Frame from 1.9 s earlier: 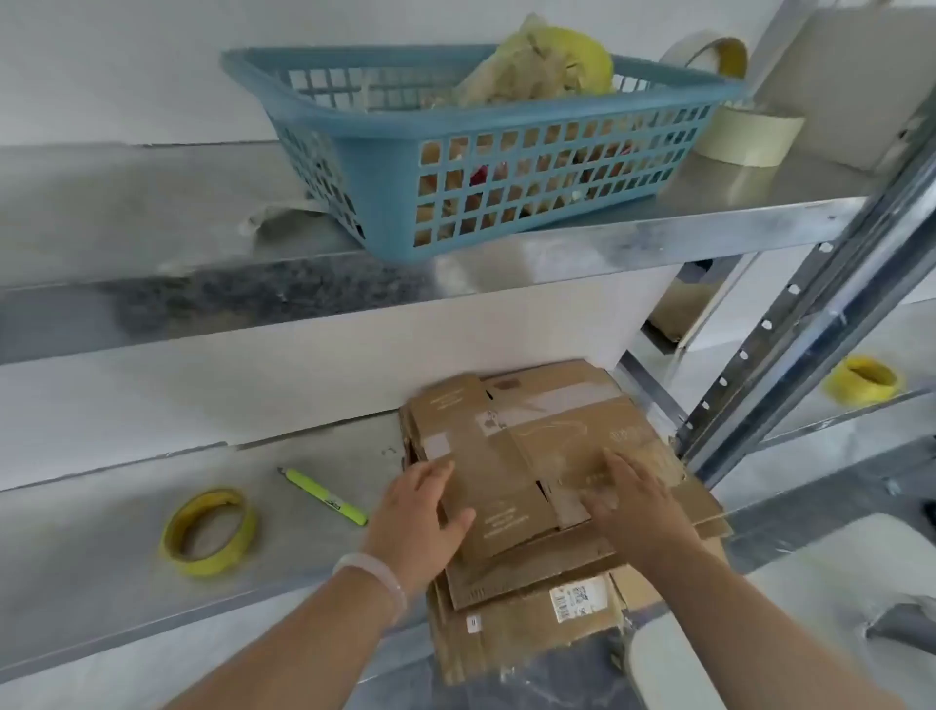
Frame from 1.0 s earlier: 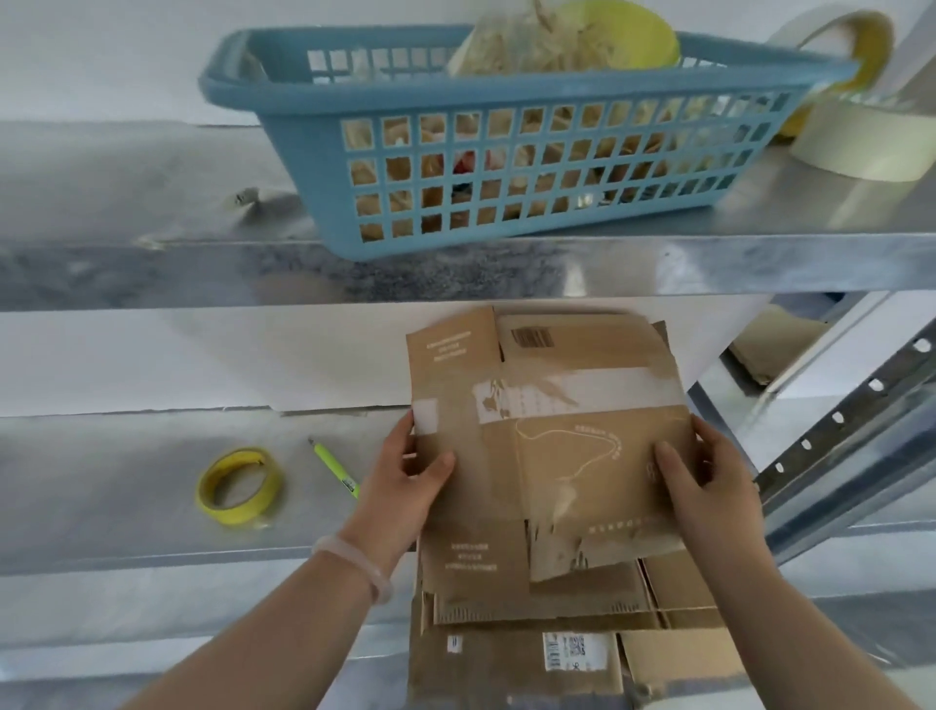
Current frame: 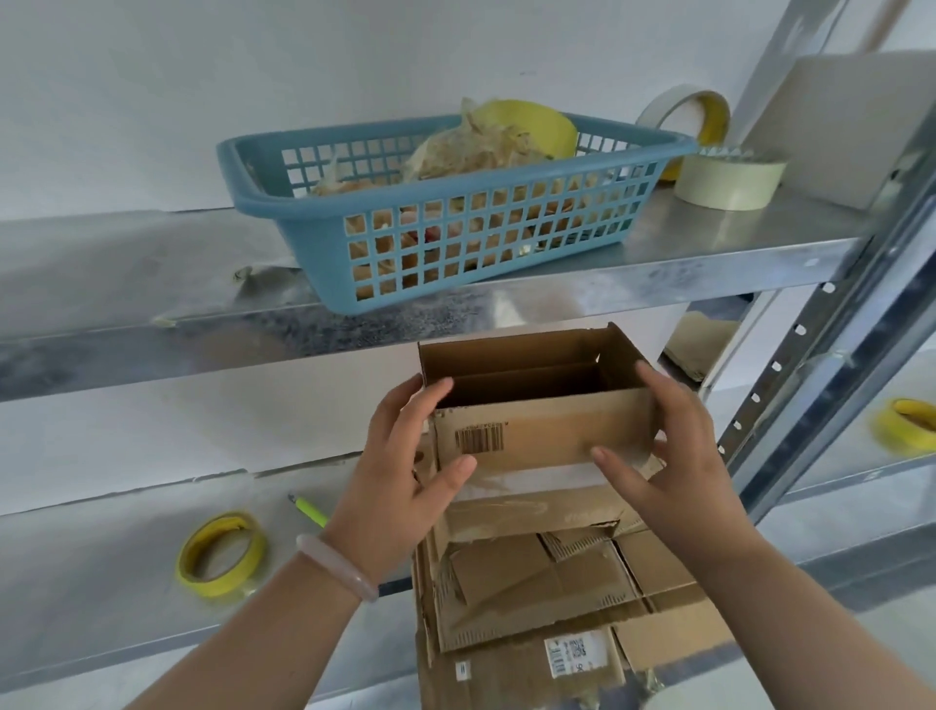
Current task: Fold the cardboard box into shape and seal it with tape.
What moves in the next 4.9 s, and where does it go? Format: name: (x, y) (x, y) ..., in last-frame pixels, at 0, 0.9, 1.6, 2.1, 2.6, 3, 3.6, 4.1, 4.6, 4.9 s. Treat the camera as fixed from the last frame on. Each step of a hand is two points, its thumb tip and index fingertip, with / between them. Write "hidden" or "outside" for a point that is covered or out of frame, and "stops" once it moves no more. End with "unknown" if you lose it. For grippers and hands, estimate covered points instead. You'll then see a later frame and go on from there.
small brown cardboard box: (535, 439) (528, 443) (514, 462) (507, 459) (503, 454) (501, 456) (494, 460) (493, 469) (477, 468) (480, 467)
left hand: (468, 456)/(449, 380) (477, 443)/(482, 419) (452, 452)/(477, 395) (444, 395)/(416, 350) (441, 393)/(456, 403) (460, 477)/(463, 420) (445, 458)/(429, 405) (436, 462)/(440, 434) (434, 460)/(432, 434) (259, 535)/(277, 501)
right hand: (594, 461)/(626, 372) (588, 451)/(598, 450) (565, 481)/(589, 480) (552, 475)/(576, 471) (546, 466)/(548, 433) (554, 457)/(537, 429) (529, 450)/(567, 360) (545, 446)/(537, 412) (503, 446)/(495, 404) (507, 449)/(501, 413)

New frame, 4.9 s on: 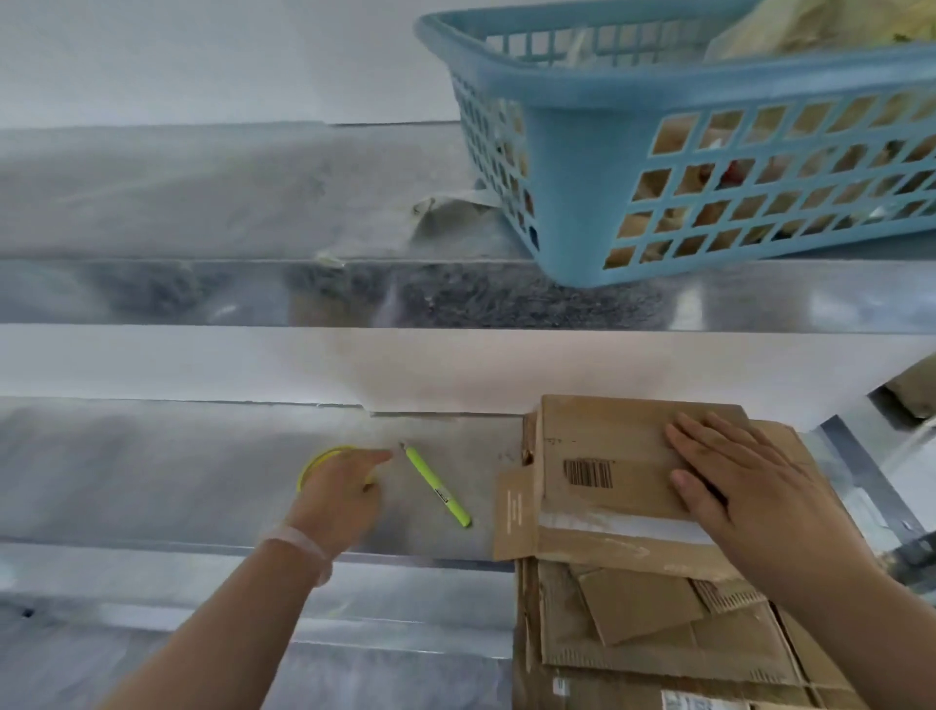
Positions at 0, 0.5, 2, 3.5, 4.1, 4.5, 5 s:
small brown cardboard box: (632, 480) (634, 481) (648, 499) stops
yellow tape roll: (331, 471) (432, 427) (677, 433) (689, 417) (719, 424) stops
left hand: (374, 482)/(393, 451) (433, 438)/(433, 445) (755, 388)/(671, 418) (705, 387)/(682, 386) (752, 412)/(718, 389) (747, 413)/(705, 400) (746, 409)/(709, 400)
right hand: (678, 470)/(665, 418) (683, 467)/(670, 415) (743, 386)/(740, 409) (786, 427)/(783, 435) (749, 464)/(742, 469) (732, 464)/(716, 471) (745, 477)/(761, 426)

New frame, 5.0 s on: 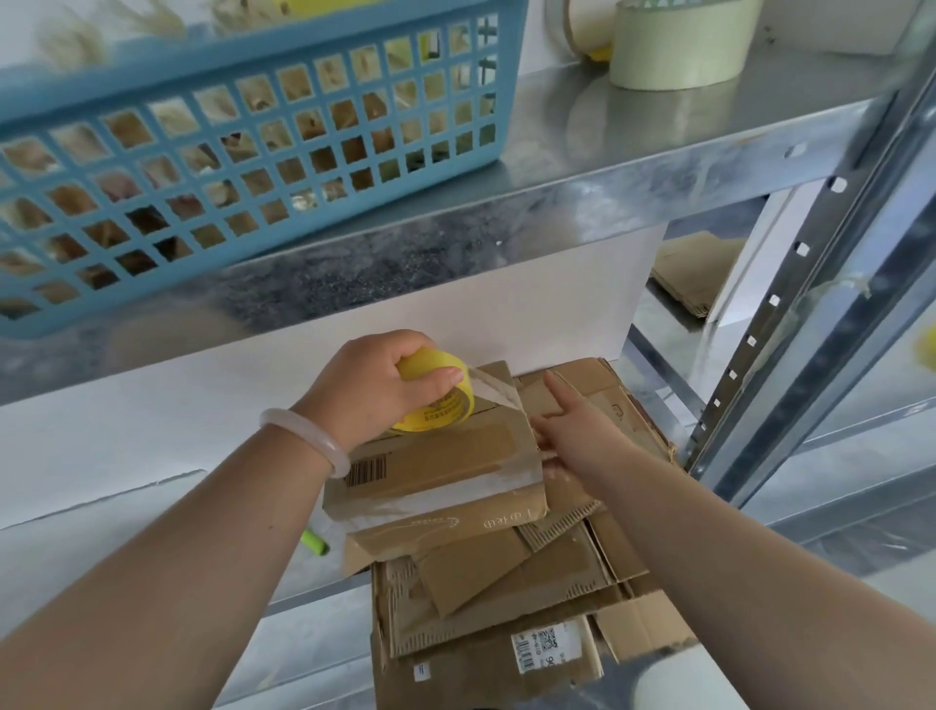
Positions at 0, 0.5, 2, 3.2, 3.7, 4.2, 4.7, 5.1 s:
yellow tape roll: (431, 391) (436, 385) (270, 455) (291, 495) (304, 505) (296, 511) (244, 550) (264, 524)
left hand: (456, 370)/(444, 369) (459, 367)/(446, 353) (322, 421)/(304, 420) (331, 449)/(322, 459) (341, 458)/(334, 462) (320, 501)/(333, 463) (276, 509)/(292, 475) (324, 492)/(342, 484)
right hand: (533, 421)/(546, 370) (462, 454)/(478, 356) (461, 470)/(454, 385) (446, 400)/(460, 377) (327, 455)/(362, 393) (341, 451)/(361, 394) (341, 450)/(363, 395) (354, 452)/(365, 426)

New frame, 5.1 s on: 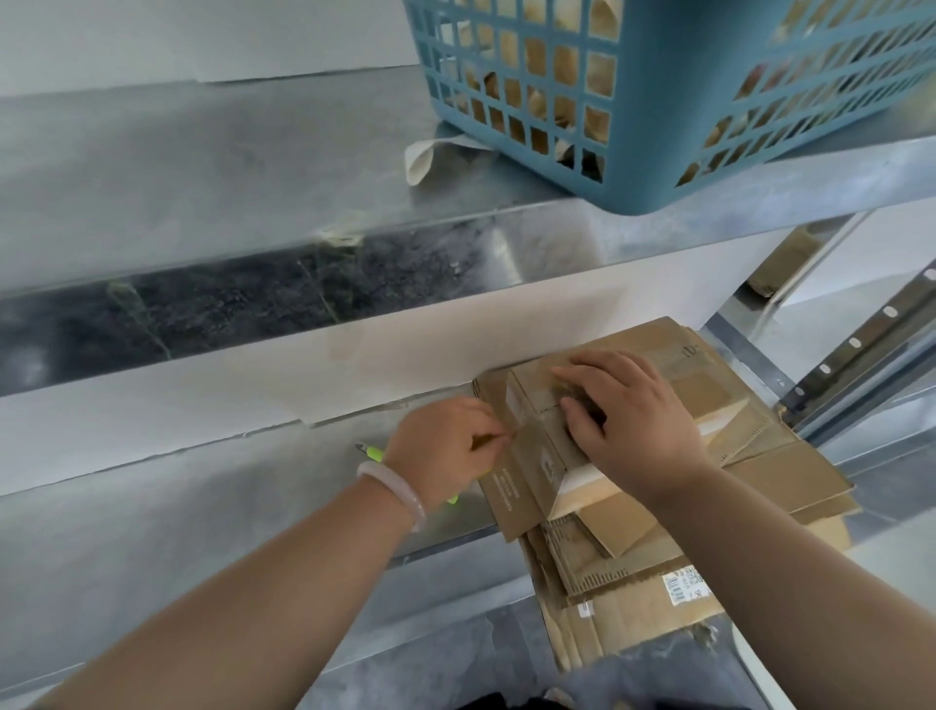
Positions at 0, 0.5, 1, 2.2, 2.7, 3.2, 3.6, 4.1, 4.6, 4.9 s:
small brown cardboard box: (617, 417) (619, 407) (619, 407) (619, 407) (619, 407) (619, 407) (619, 407) (600, 421) (591, 423) (588, 428)
yellow tape roll: (466, 465) (471, 438) (470, 442) (486, 450) (456, 444) (375, 480) (383, 485) (387, 491) stops
green pen-shaped cutter: (374, 455) (374, 455) (447, 519) (526, 447) (532, 465) (779, 374) (727, 413) (738, 401) (748, 389) (748, 389)
left hand: (510, 435)/(516, 430) (512, 410)/(514, 412) (502, 416)/(507, 405) (500, 425)/(498, 427) (469, 414)/(466, 423) (407, 510)/(413, 502) (428, 495)/(424, 460) (522, 376)/(463, 376) (518, 387)/(454, 369) (512, 400)/(488, 408)
right hand: (565, 394)/(558, 371) (430, 535)/(417, 489) (483, 531)/(472, 508) (558, 490)/(539, 421) (565, 497)/(539, 437) (793, 421)/(791, 369) (720, 418)/(706, 381) (651, 357)/(654, 361) (649, 360)/(639, 364) (655, 361)/(642, 366)

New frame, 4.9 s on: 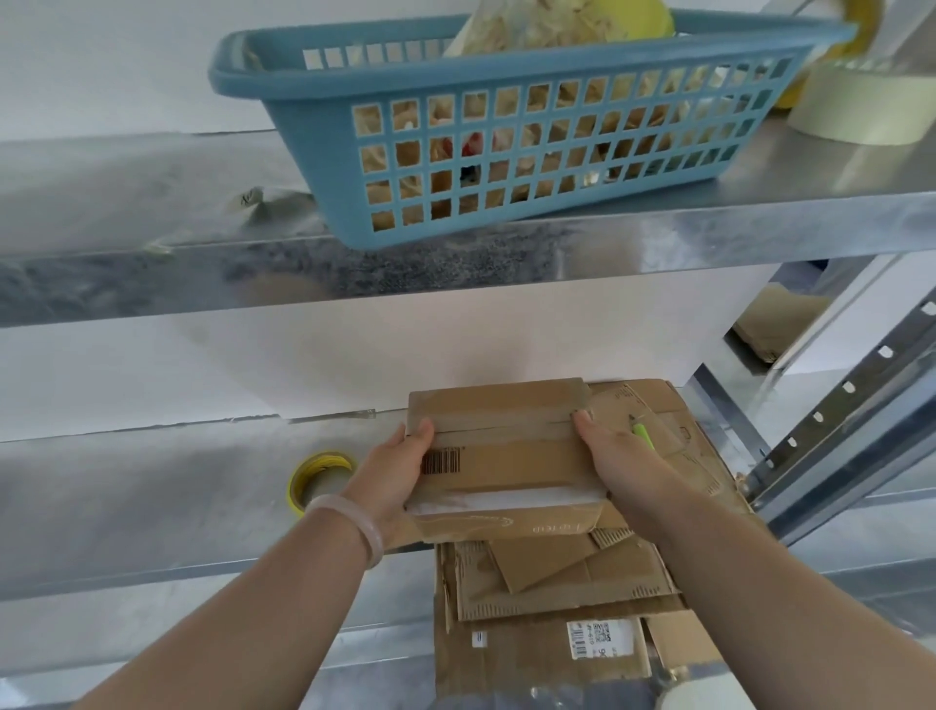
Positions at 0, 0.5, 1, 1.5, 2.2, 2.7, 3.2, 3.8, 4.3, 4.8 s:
small brown cardboard box: (505, 458) (493, 413) (499, 430) (413, 443) (281, 442) (226, 443) (216, 449) stops
yellow tape roll: (323, 485) (323, 485) (323, 485) (323, 485) (215, 498) (155, 460) (101, 453) (80, 457) (87, 481) (97, 484)
left hand: (431, 418)/(424, 425) (398, 440)/(414, 416) (433, 526)/(408, 480) (351, 559)/(368, 508) (214, 527)/(230, 507) (151, 480)/(158, 463) (83, 483)/(115, 463) (61, 469)/(69, 482) (72, 491)/(86, 473) (43, 483)/(58, 494)
right hand: (577, 402)/(584, 409) (577, 453)/(616, 379) (550, 450)/(567, 358) (434, 507)/(448, 417) (313, 506)/(312, 434) (255, 443)/(269, 393) (128, 454)/(137, 462) (118, 438)/(161, 420) (182, 436)/(181, 443) (241, 437)/(241, 444)

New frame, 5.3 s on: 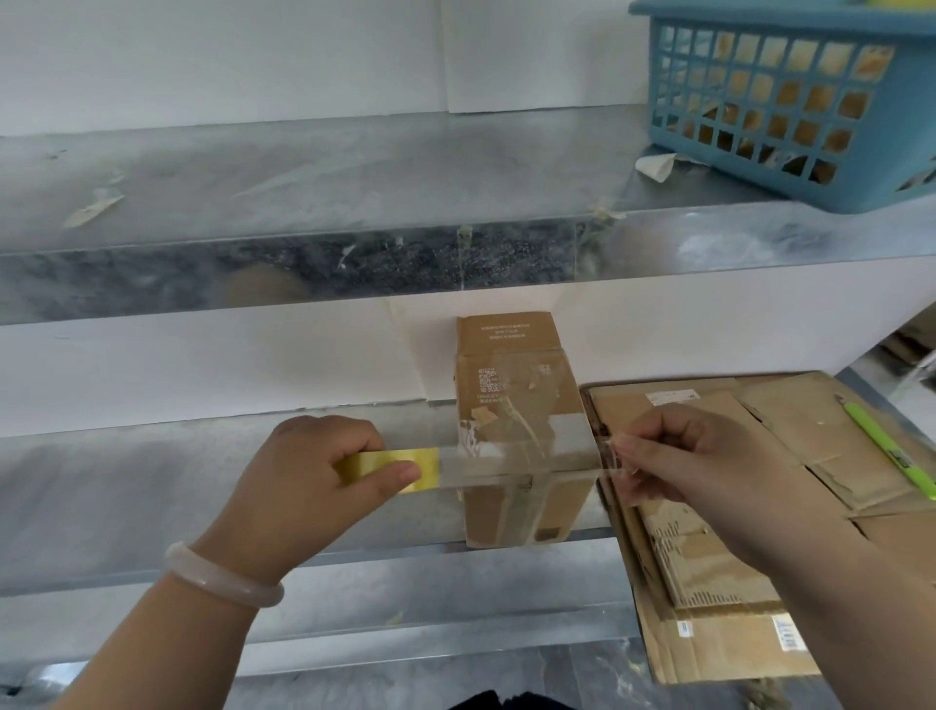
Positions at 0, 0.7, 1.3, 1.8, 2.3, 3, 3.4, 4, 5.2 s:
yellow tape roll: (392, 470) (423, 464) (423, 466) (405, 471) (395, 465) (447, 483) (447, 494) (445, 510) (398, 520)
green pen-shaped cutter: (888, 447) (888, 447) (888, 447) (888, 447) (888, 447) (888, 447) (848, 439) (774, 424) (460, 525)
left hand: (411, 468)/(368, 482) (446, 465)/(396, 477) (446, 463)/(398, 480) (415, 444)/(384, 476) (432, 498)/(410, 445) (464, 470)/(469, 475) unknown
right hand: (612, 435)/(610, 447) (591, 454)/(591, 467) (629, 432)/(619, 413) (497, 463)/(483, 415) (501, 461)/(486, 413) (735, 406)/(735, 366) unknown

